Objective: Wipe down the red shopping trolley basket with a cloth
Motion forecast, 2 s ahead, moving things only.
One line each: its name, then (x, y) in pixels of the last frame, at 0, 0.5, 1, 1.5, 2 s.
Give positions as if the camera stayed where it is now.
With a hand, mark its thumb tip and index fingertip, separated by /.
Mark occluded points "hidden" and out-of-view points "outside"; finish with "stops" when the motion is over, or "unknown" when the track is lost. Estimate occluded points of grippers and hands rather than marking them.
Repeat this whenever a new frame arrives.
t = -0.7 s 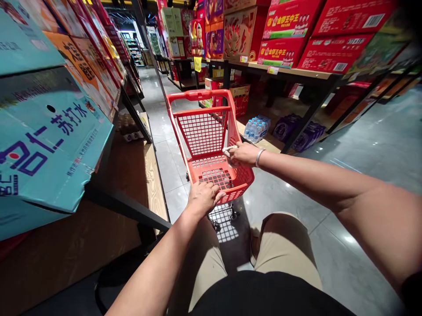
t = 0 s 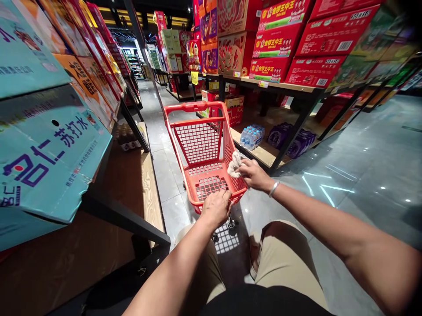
white cloth: (235, 164) (230, 157) (226, 136) (225, 139) (231, 172)
left hand: (232, 202)/(230, 196) (229, 198)/(226, 198) (231, 201)/(225, 204) (228, 201)/(223, 204) (234, 200)/(229, 201)
right hand: (243, 176)/(235, 174) (235, 167)/(229, 164) (228, 145)/(224, 141) (227, 148)/(224, 145) (230, 182)/(232, 185)

